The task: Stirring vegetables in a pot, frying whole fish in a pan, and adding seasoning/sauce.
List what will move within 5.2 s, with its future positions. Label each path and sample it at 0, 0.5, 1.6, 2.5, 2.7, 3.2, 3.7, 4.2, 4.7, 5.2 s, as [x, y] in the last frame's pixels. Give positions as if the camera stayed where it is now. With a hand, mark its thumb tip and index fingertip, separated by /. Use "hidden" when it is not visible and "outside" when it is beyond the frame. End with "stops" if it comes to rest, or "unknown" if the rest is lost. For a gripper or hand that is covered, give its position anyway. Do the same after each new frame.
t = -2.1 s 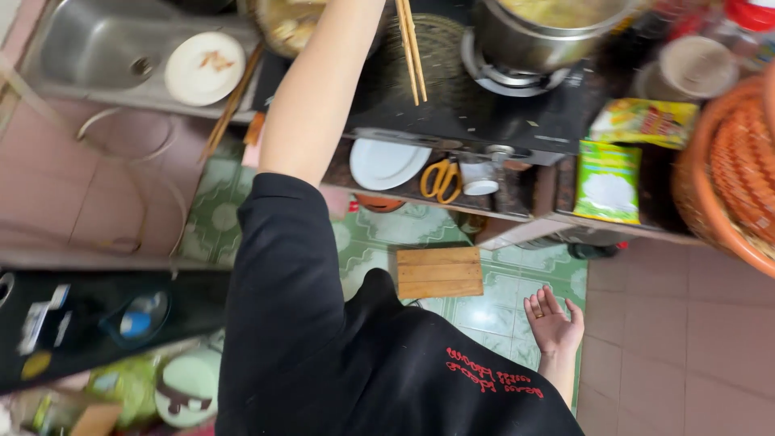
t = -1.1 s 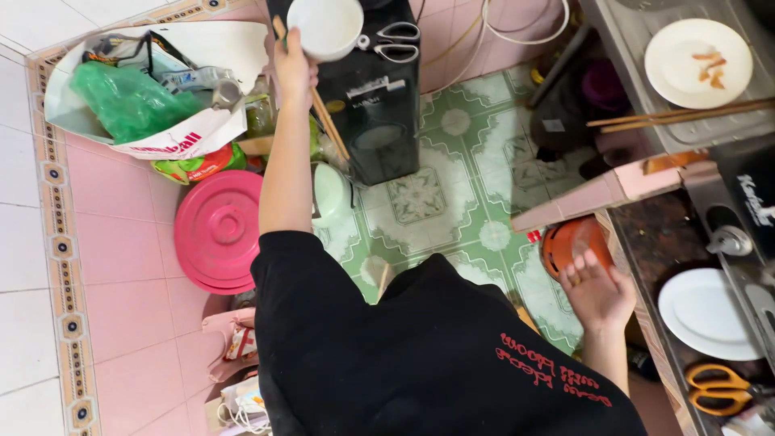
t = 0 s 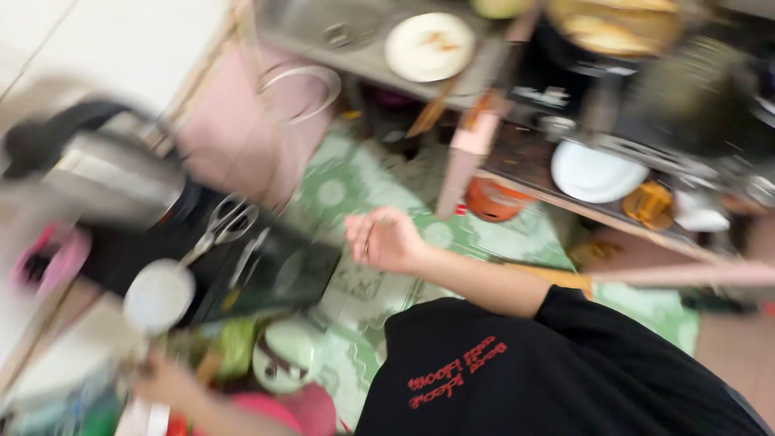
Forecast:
left hand: [155, 346]/[149, 353] [531, 241]/[529, 237] outside outside outside outside outside outside outside outside
right hand: [374, 213]/[353, 218] [626, 265]/[610, 261] outside outside outside outside outside outside outside outside

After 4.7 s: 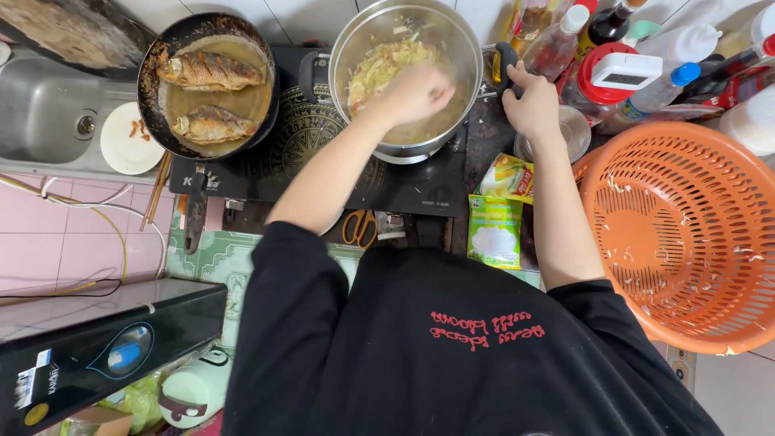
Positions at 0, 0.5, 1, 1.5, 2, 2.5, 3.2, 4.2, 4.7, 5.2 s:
wooden chopsticks: [434, 87] [393, 72] [406, 44] [401, 94] [409, 84] [389, 36] [368, 37] [354, 125] [358, 127] [391, 26]
left hand: [449, 85]/[436, 97] [415, 71]/[410, 78] [429, 49]/[421, 59] [421, 96]/[416, 103] [423, 74]/[416, 90] [413, 44]/[406, 56] [386, 29]/[388, 40] [366, 105]/[365, 108] [373, 112]/[374, 106] [408, 22]/[408, 24]

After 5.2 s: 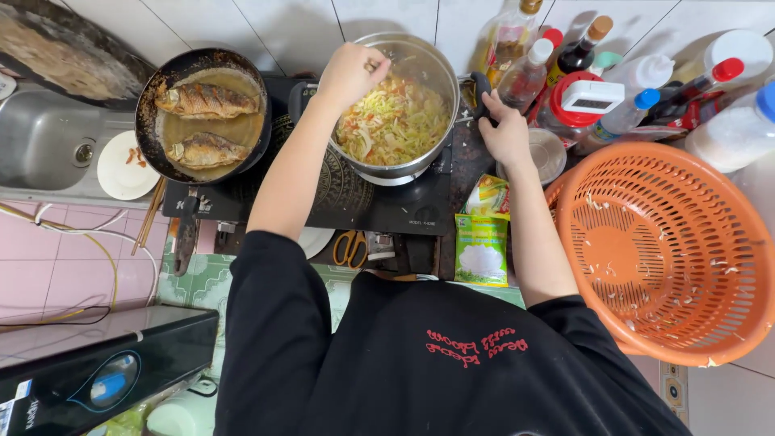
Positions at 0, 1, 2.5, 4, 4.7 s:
wooden chopsticks: [372, 68] [389, 68] [389, 68] [356, 102] [396, 107]
left hand: [388, 65]/[387, 66] [410, 61]/[405, 73] [404, 60]/[411, 53] [373, 101]/[369, 102] [405, 95]/[396, 98]
right hand: [483, 121]/[486, 92] [479, 123]/[483, 92] [470, 126]/[478, 90] [468, 131]/[478, 93] [466, 132]/[476, 92]

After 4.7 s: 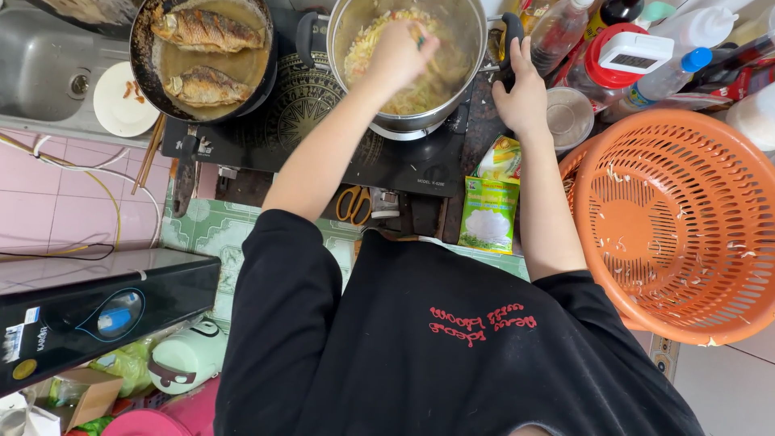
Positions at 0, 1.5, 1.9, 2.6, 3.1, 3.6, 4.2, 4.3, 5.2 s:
wooden chopsticks: [424, 48] [325, 104] [329, 113] [302, 83] [234, 133] [310, 116] [366, 59] [394, 62] [340, 95]
left hand: [436, 34]/[425, 37] [291, 125]/[305, 120] [295, 149]/[305, 137] [271, 151]/[277, 138] [235, 194]/[236, 182] [269, 140]/[277, 129] [393, 58]/[395, 66] [398, 51]/[399, 59] [336, 95]/[335, 87]
right hand: [499, 84]/[517, 37] [497, 85]/[519, 35] [494, 85]/[517, 34] [497, 85]/[519, 34] [500, 86]/[520, 35] [504, 91]/[517, 34] [504, 94]/[516, 40] [503, 92]/[516, 38] [387, 192]/[373, 195]

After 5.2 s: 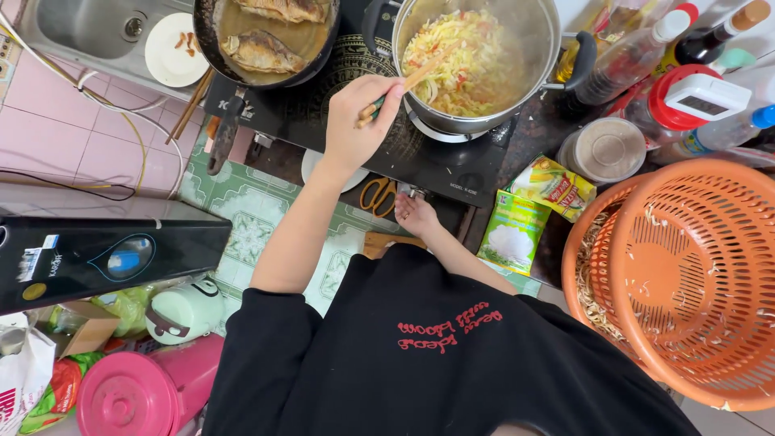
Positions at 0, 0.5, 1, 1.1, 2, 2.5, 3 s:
wooden chopsticks: [403, 87] [413, 63] [413, 88] [424, 88] [336, 212] [348, 176] [338, 170]
left hand: [400, 87]/[400, 79] [397, 92]/[398, 82] [391, 109]/[395, 102] [380, 116]/[387, 108] [309, 244]/[316, 239] [335, 188]/[343, 185] [340, 178]/[350, 179]
right hand: [417, 192]/[402, 193] [425, 197]/[419, 199] [430, 203]/[429, 209] [439, 206]/[437, 211] [477, 215]/[476, 219] [483, 210]/[481, 214] [536, 184]/[532, 188]

